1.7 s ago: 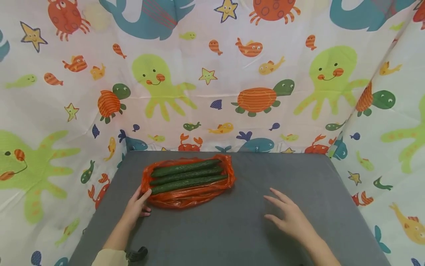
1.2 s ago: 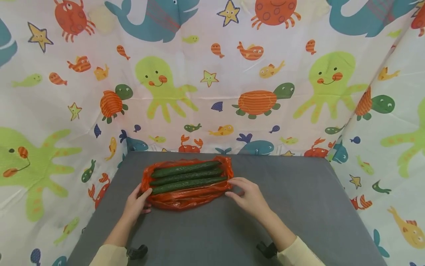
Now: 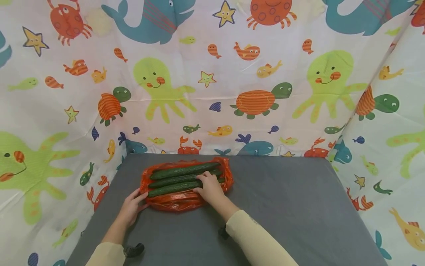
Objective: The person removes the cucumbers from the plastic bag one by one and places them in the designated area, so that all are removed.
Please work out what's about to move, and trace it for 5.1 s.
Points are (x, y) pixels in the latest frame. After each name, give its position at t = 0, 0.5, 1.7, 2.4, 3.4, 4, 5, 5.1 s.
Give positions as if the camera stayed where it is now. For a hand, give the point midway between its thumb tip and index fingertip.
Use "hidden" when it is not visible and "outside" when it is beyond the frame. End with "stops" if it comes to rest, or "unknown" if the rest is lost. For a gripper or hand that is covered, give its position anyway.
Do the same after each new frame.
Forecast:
green cucumber: (185, 186) (186, 187) (177, 173) (227, 161) (287, 180) stops
left hand: (150, 186) (149, 187) (149, 187) (149, 178) (147, 178) stops
right hand: (197, 182) (195, 187) (188, 170) (233, 161) (287, 180) (285, 179) (275, 178) (275, 176)

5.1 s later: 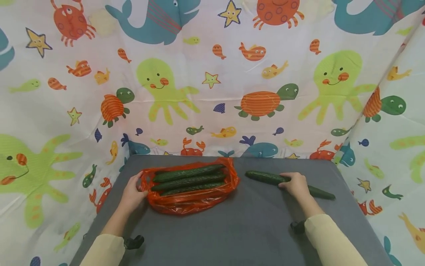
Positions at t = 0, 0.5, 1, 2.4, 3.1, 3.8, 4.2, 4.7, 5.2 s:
green cucumber: (290, 184) (280, 172) stops
right hand: (280, 178) (273, 169) (264, 164) (199, 176) (197, 183) (197, 184) (196, 185) (196, 180) (191, 175)

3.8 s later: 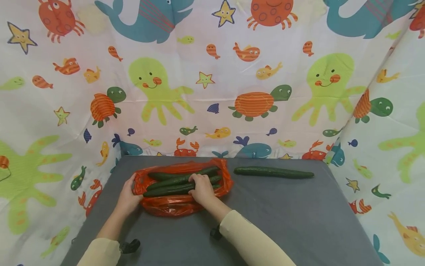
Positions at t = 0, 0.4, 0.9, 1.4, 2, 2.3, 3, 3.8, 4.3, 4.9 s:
green cucumber: (183, 188) (182, 189) (181, 183) (176, 180) (174, 174) (183, 170) (194, 167) (207, 167) (218, 166) (227, 169)
right hand: (191, 186) (190, 186) (190, 181) (184, 177) (185, 171) (192, 168) (204, 166) (216, 166) (226, 166) (235, 169)

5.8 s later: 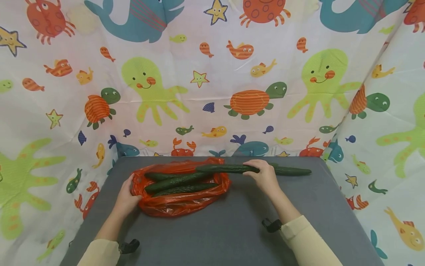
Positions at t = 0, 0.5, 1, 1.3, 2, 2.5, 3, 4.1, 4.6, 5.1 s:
green cucumber: (238, 168) (244, 169) (255, 171) (260, 171) (271, 175) stops
right hand: (244, 168) (252, 169) (264, 171) (268, 172) (276, 175) (276, 175) (274, 175) (271, 168) (262, 160) (252, 156)

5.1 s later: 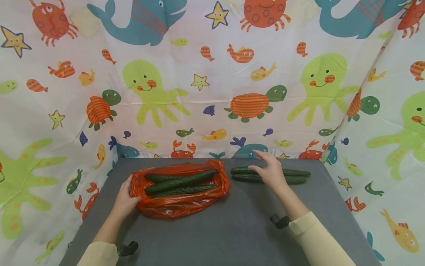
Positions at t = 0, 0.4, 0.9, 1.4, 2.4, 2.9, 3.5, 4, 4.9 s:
right hand: (251, 158) (243, 157) (229, 159) (213, 162) (190, 165) (186, 171) (186, 179) (187, 180) (190, 176)

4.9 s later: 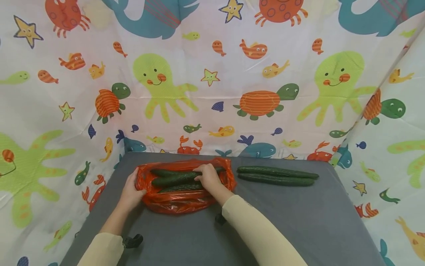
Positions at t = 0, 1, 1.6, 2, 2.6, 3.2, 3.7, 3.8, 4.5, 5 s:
green cucumber: (188, 177) (177, 173) (173, 172) (182, 169) (197, 164) (208, 165) (218, 167) (220, 167) (233, 169) (247, 170)
right hand: (196, 173) (184, 170) (182, 169) (191, 166) (206, 163) (217, 164) (226, 165) (228, 165) (240, 168) (254, 170)

